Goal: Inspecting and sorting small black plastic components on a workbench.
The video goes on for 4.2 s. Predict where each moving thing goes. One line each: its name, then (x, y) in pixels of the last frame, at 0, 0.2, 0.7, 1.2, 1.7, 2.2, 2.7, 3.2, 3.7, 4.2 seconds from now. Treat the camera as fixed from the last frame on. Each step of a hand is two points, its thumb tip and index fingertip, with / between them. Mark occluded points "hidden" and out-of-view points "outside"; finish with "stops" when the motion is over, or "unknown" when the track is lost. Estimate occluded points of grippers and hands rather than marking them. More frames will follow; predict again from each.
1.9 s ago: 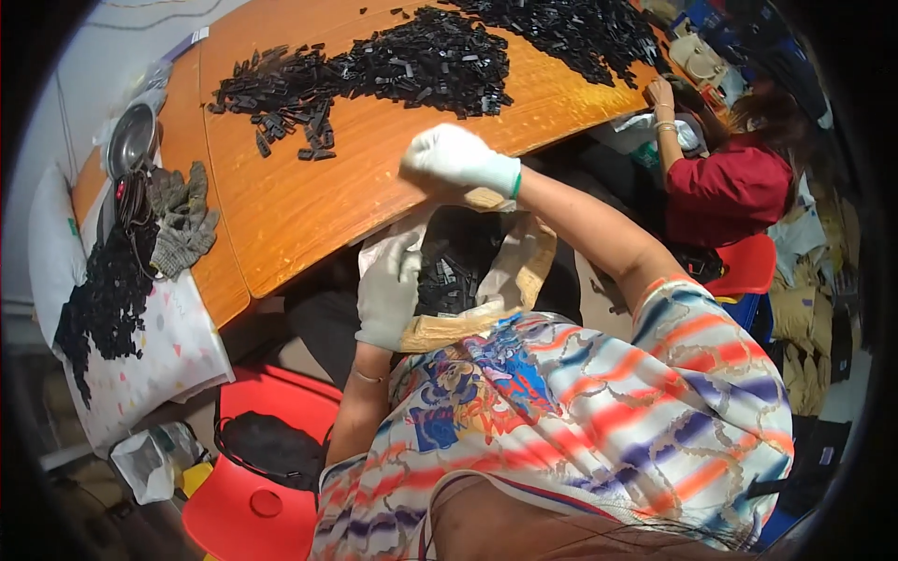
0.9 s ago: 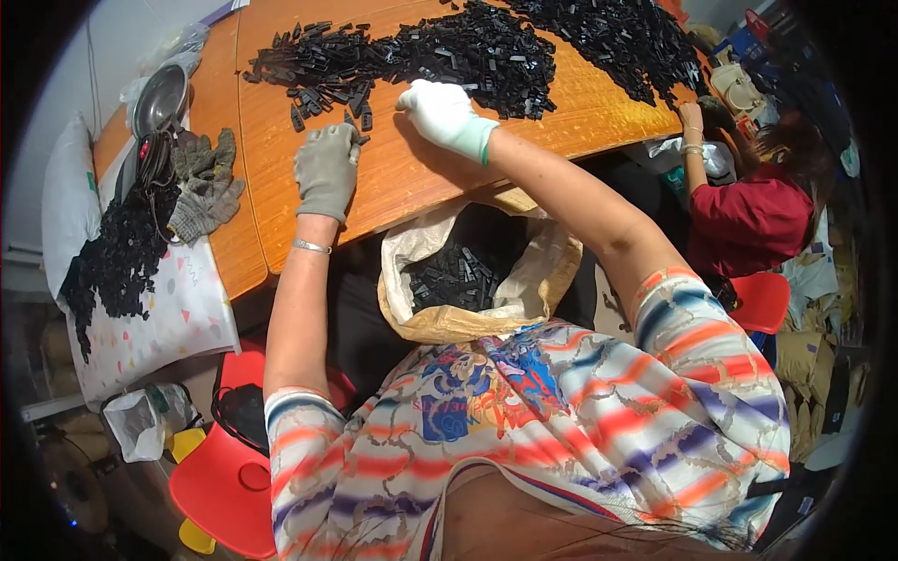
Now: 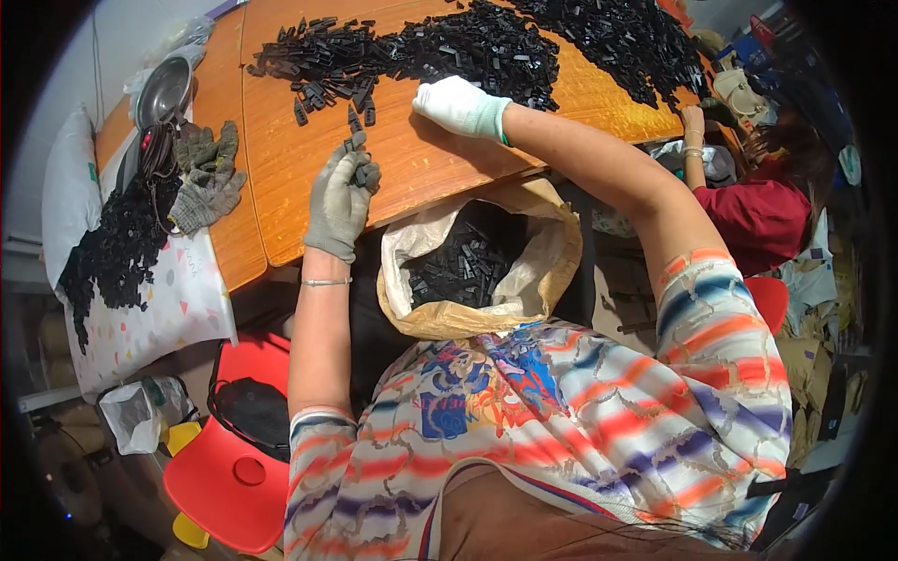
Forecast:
black plastic sleeve: (356, 140) (357, 142) (362, 155) (375, 148) (376, 151) (391, 145) (406, 140) (400, 150) (396, 151) hidden
left hand: (349, 150)/(360, 137) (353, 156)/(362, 139) (374, 162)/(375, 147) (374, 162)/(384, 146) (372, 165)/(380, 148) (375, 159)/(391, 162) (392, 143)/(408, 151) (390, 155)/(402, 149) (391, 156)/(400, 155) (384, 156)/(393, 166)
right hand: (431, 111)/(429, 108) (415, 111)/(411, 107) (388, 158)/(381, 150) (395, 165)/(400, 167) (386, 147)/(387, 136) (392, 159)/(395, 152) (419, 131)/(422, 126) (411, 143)/(406, 134) (402, 154)/(403, 145) (401, 161)/(403, 152)

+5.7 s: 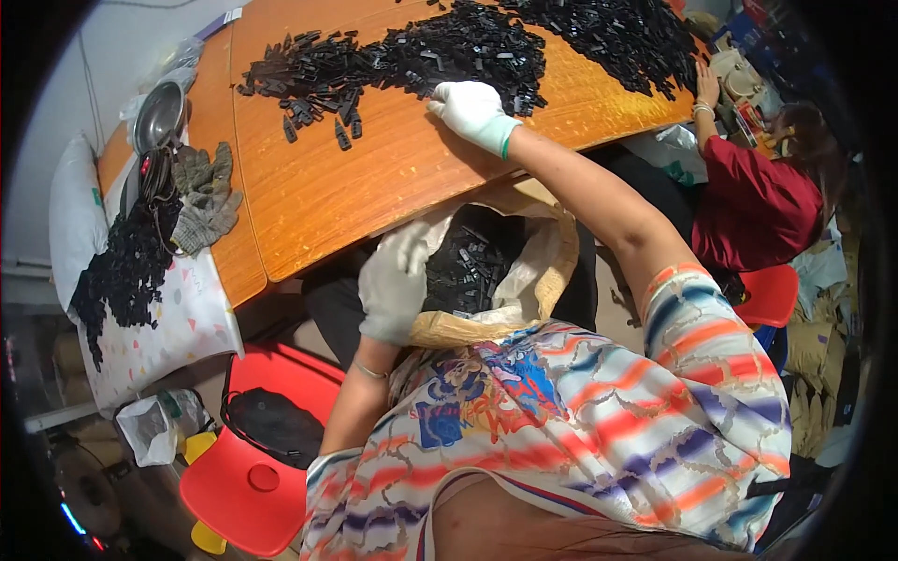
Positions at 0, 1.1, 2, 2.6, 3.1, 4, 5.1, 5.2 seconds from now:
black plastic sleeve: (342, 136) (324, 145) (354, 156) (357, 133) (397, 166) hidden hidden hidden
left hand: (420, 248)/(421, 230) (334, 152)/(334, 146) (352, 166)/(364, 165) (358, 140)/(378, 155) (390, 177)/(399, 180) (433, 266)/(435, 253) (352, 130)/(344, 124) (355, 126)/(346, 123)
right hand: (429, 105)/(439, 104) (391, 159)/(403, 160) (362, 152)/(359, 137) (377, 148)/(380, 140) (413, 144)/(395, 148) (466, 159)/(466, 158) (403, 124)/(398, 120) (401, 127)/(396, 124)

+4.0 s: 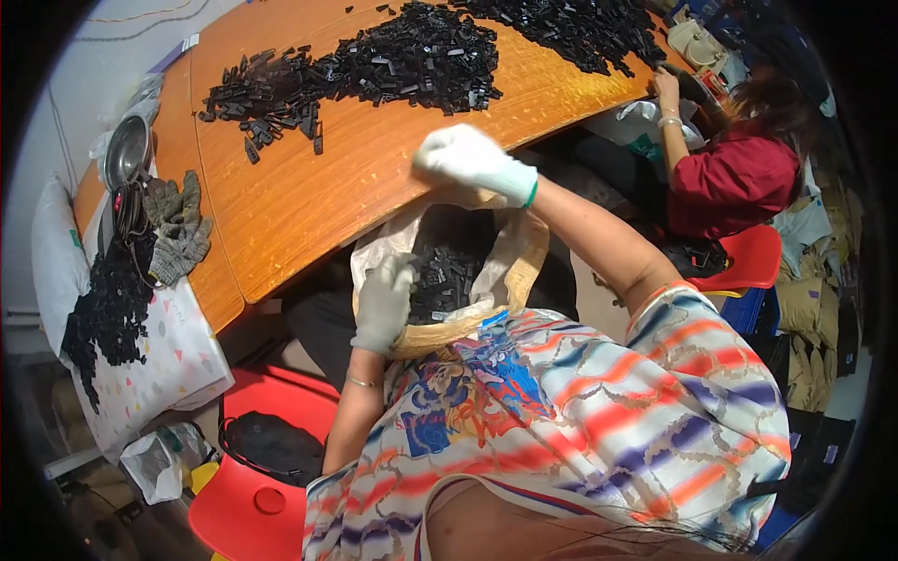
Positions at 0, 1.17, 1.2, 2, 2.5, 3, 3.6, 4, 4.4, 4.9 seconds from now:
black plastic sleeve: (319, 140) (317, 136) (317, 135) (331, 150) (318, 139) (323, 151) (339, 150) (349, 149) (344, 166) hidden
small black plastic clip: hidden hidden hidden (356, 124) (364, 106) (324, 137) (338, 134) (347, 131) (349, 151) hidden
left hand: (407, 269)/(408, 256) (315, 142)/(307, 138) (318, 139)/(309, 136) (324, 160)/(313, 158) (315, 148)/(318, 142) (318, 156)/(329, 150) (329, 168)/(342, 173) (337, 144)/(352, 154) (341, 175)/(357, 174) (393, 229)/(409, 234)
right hand: (429, 160)/(430, 158) (365, 132)/(360, 128) (363, 135)/(358, 133) (378, 122)/(380, 121) (375, 102)/(362, 102) (331, 134)/(328, 129) (344, 166)/(348, 159) (356, 139)/(355, 130) (368, 124)/(358, 137) (385, 201)/(397, 198)

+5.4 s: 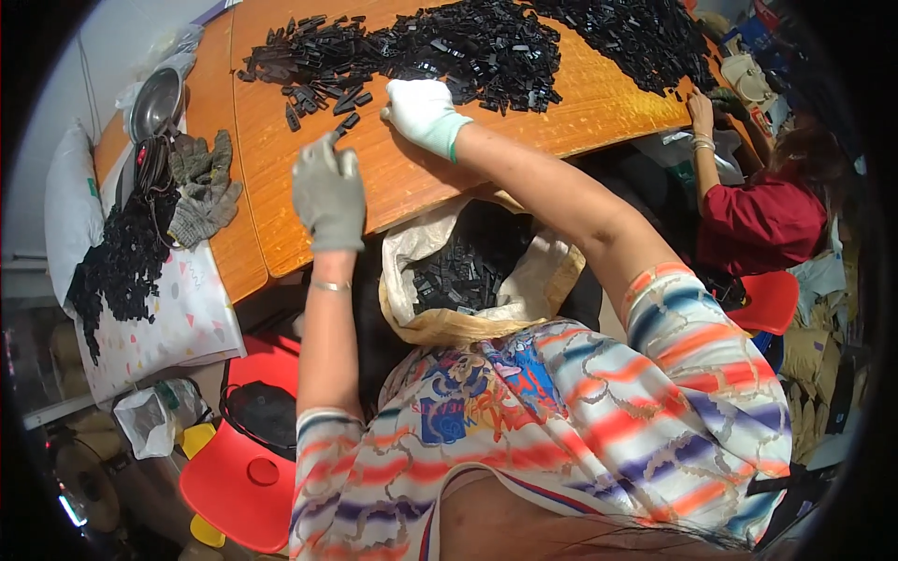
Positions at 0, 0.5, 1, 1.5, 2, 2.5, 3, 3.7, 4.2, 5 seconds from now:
black plastic sleeve: (337, 135) (354, 125) (336, 140) (347, 137) (348, 137) (357, 140) hidden hidden hidden hidden
black plastic sleeve: hidden hidden hidden hidden (352, 105) (352, 105) (352, 105) (352, 105) (346, 107) (376, 122)
left hand: (350, 152)/(335, 136) (350, 137)/(340, 128) (334, 133)/(340, 120) (344, 145)/(358, 141) (348, 144)/(359, 139) (354, 145)/(366, 141) (377, 141)/(394, 157) (410, 206)/(428, 215) (376, 195)/(372, 176) (352, 115)/(359, 103)
right hand: (386, 110)/(398, 104) (390, 107)/(392, 100) (371, 131)/(371, 125) (359, 125)/(352, 113) (363, 127)/(357, 115) (366, 147)/(368, 134) (395, 150)/(401, 144) (415, 197)/(425, 202) (352, 118)/(358, 112) (409, 133)/(404, 131)

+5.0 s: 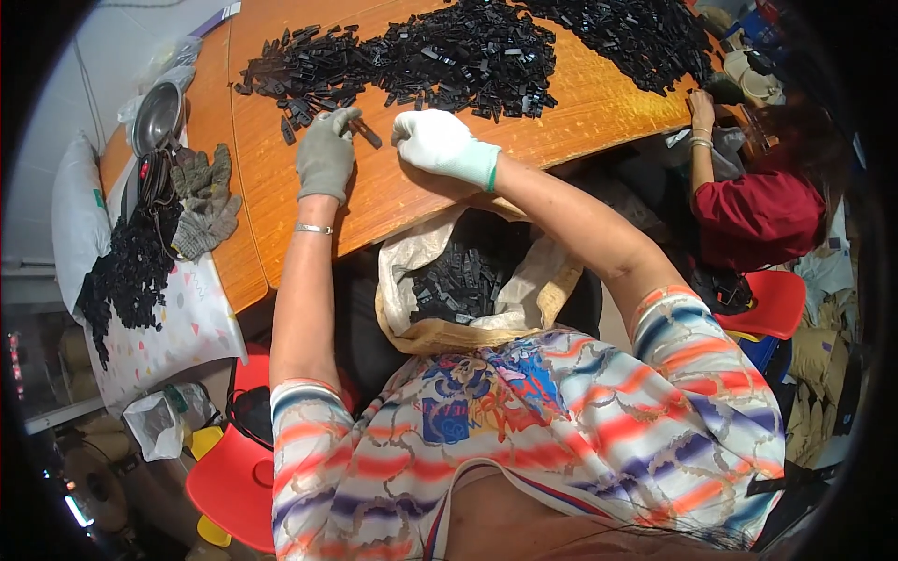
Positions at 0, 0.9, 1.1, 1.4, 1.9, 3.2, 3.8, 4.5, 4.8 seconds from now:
black plastic sleeve: (368, 135) (373, 139) (369, 151) (371, 148) (373, 156) (356, 153) (375, 165) (397, 179) hidden
small black plastic clip: hidden (413, 152) (393, 138) (373, 135) (376, 145) hidden hidden hidden hidden
left hand: (345, 127)/(352, 115) (378, 141)/(363, 134) (376, 153)/(375, 142) (369, 155)/(378, 149) (373, 159)/(378, 156) (354, 156)/(368, 151) (349, 159)/(361, 174) (382, 180)/(395, 181) (407, 217)/(422, 223)
right hand: (401, 144)/(398, 142) (428, 152)/(414, 152) (409, 141)/(396, 134) (388, 140)/(381, 126) (385, 150)/(380, 138) (371, 145)/(358, 134) (368, 165)/(371, 156) (403, 159)/(392, 164) (410, 204)/(423, 205)

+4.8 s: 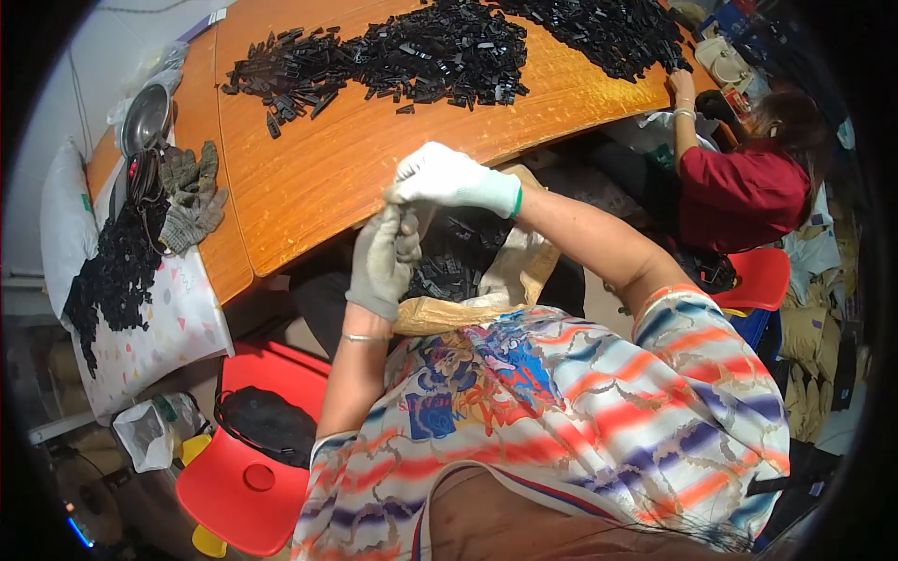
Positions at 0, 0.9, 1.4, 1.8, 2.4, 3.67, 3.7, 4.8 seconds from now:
black plastic sleeve: hidden hidden (350, 120) (354, 127) (334, 145) hidden hidden hidden
left hand: (391, 201)/(406, 207) (322, 108)/(310, 106) (343, 127)/(339, 123) (351, 129)/(348, 116) (326, 144)/(339, 136) (343, 155)/(356, 160) (343, 154)/(355, 162) (401, 215)/(416, 220)
right hand: (394, 187)/(407, 189) (402, 128)/(409, 121) (366, 106)/(367, 103) (361, 125)/(360, 130) (356, 127)/(350, 124) (354, 155)/(358, 145) (355, 155)/(359, 145) (404, 207)/(423, 208)

